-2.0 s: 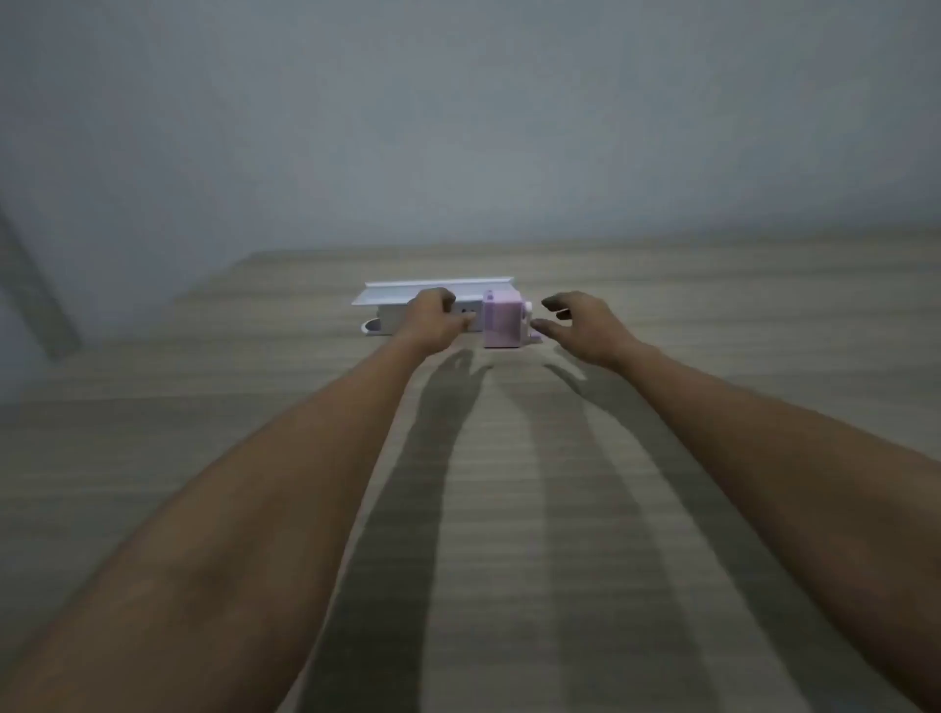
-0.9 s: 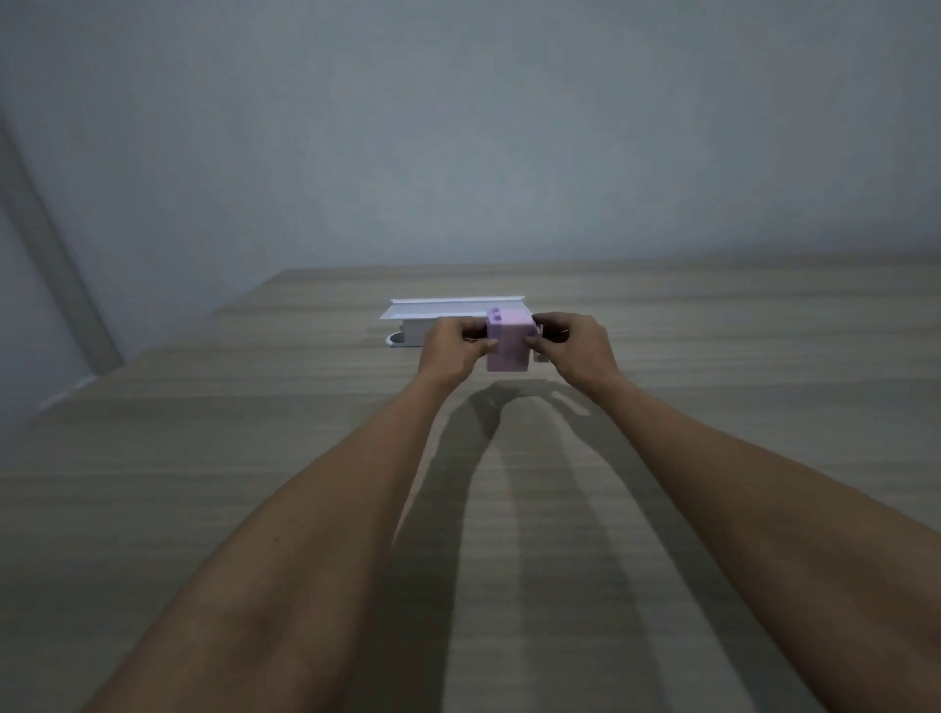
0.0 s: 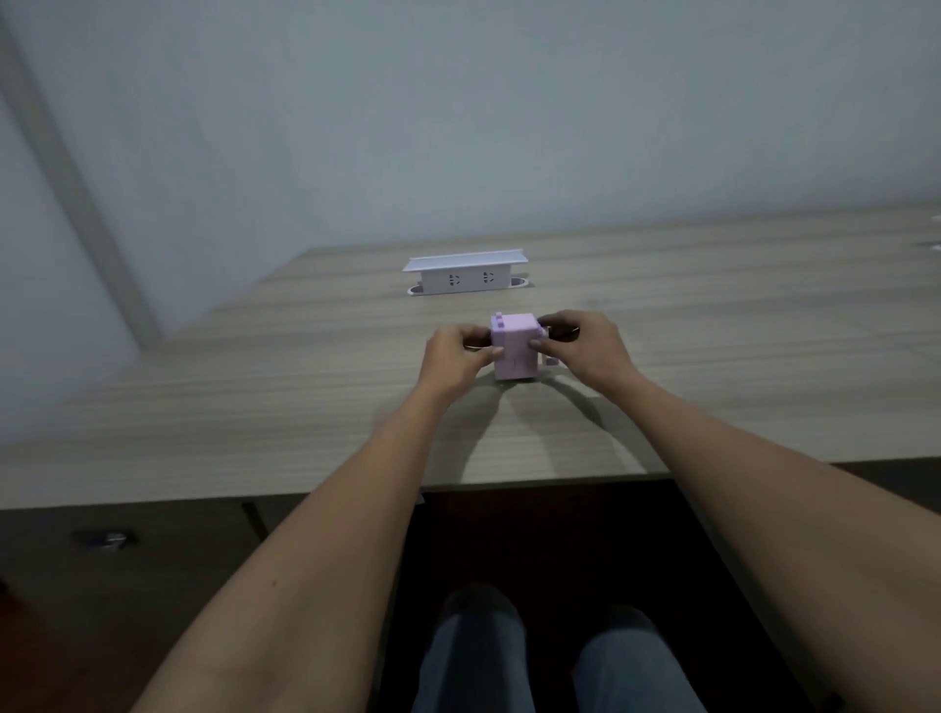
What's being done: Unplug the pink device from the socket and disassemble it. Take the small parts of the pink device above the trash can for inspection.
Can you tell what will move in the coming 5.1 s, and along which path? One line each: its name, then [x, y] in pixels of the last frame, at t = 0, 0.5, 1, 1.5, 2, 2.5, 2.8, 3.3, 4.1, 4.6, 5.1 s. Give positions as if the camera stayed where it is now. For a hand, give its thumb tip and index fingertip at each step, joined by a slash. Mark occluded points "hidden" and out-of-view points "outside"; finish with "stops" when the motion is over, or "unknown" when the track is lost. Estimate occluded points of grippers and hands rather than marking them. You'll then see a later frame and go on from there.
small translucent pink shavings drawer: hidden hidden hidden [454, 349] [508, 259] [677, 224] [852, 246] outside outside outside outside
left hand: [497, 356]/[494, 339] [506, 371]/[478, 327] [506, 386]/[493, 351] [447, 366]/[430, 328] [500, 282]/[481, 240] [668, 253]/[635, 214] [844, 278]/[821, 248] outside outside outside outside
right hand: [537, 346]/[541, 324] [523, 353]/[538, 310] [526, 358]/[526, 332] [525, 352]/[529, 318] [528, 285]/[533, 257] [702, 251]/[692, 222] [890, 278]/[869, 242] outside outside outside outside

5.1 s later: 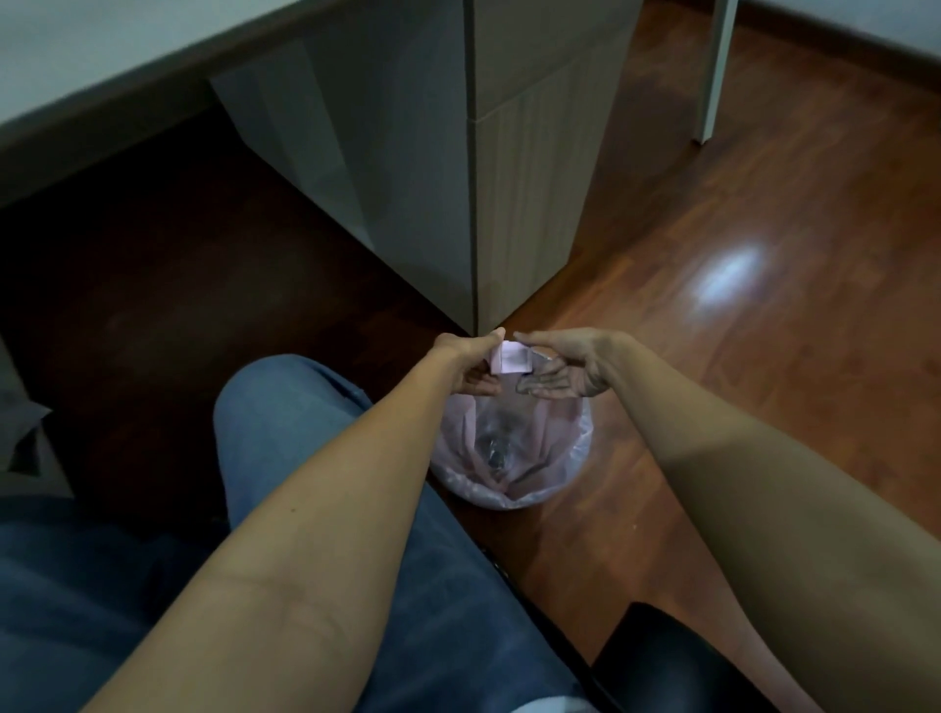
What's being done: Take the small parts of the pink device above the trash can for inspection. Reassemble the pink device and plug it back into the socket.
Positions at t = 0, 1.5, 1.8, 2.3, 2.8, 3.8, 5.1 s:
small translucent pink shavings drawer: [510, 359] outside outside hidden outside outside hidden
left hand: [509, 334]/[493, 369] outside outside unknown
right hand: [511, 340]/[525, 382] outside outside outside outside outside outside

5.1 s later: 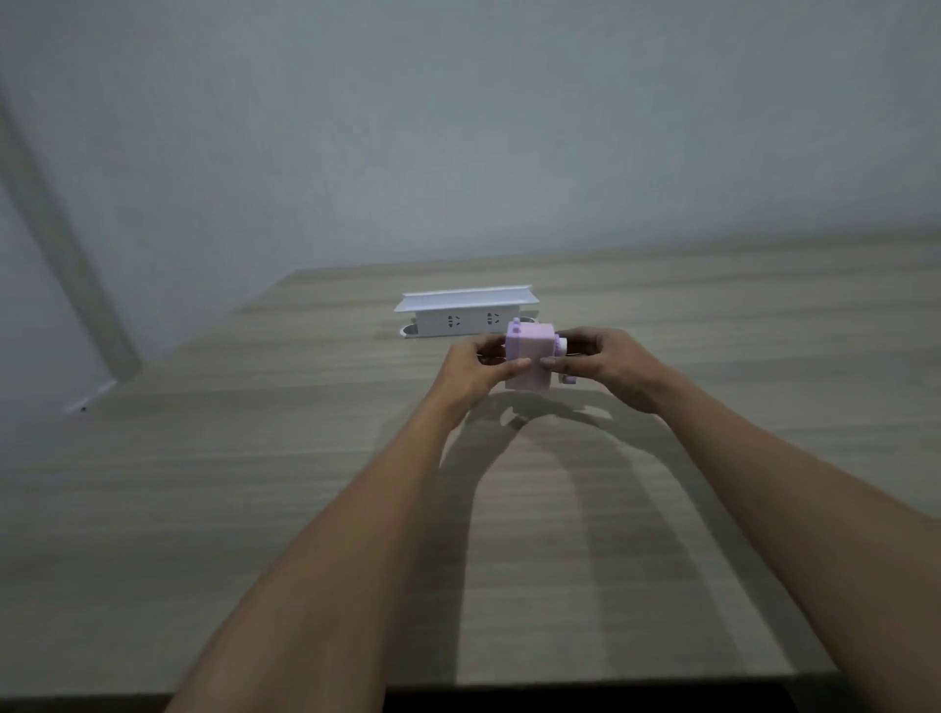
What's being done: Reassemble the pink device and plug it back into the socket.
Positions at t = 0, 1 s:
pink pencil sharpener body: [531, 354] [524, 322]
left hand: [527, 367]/[516, 341] [516, 336]/[506, 320]
right hand: [549, 367]/[544, 342] [536, 329]/[542, 312]

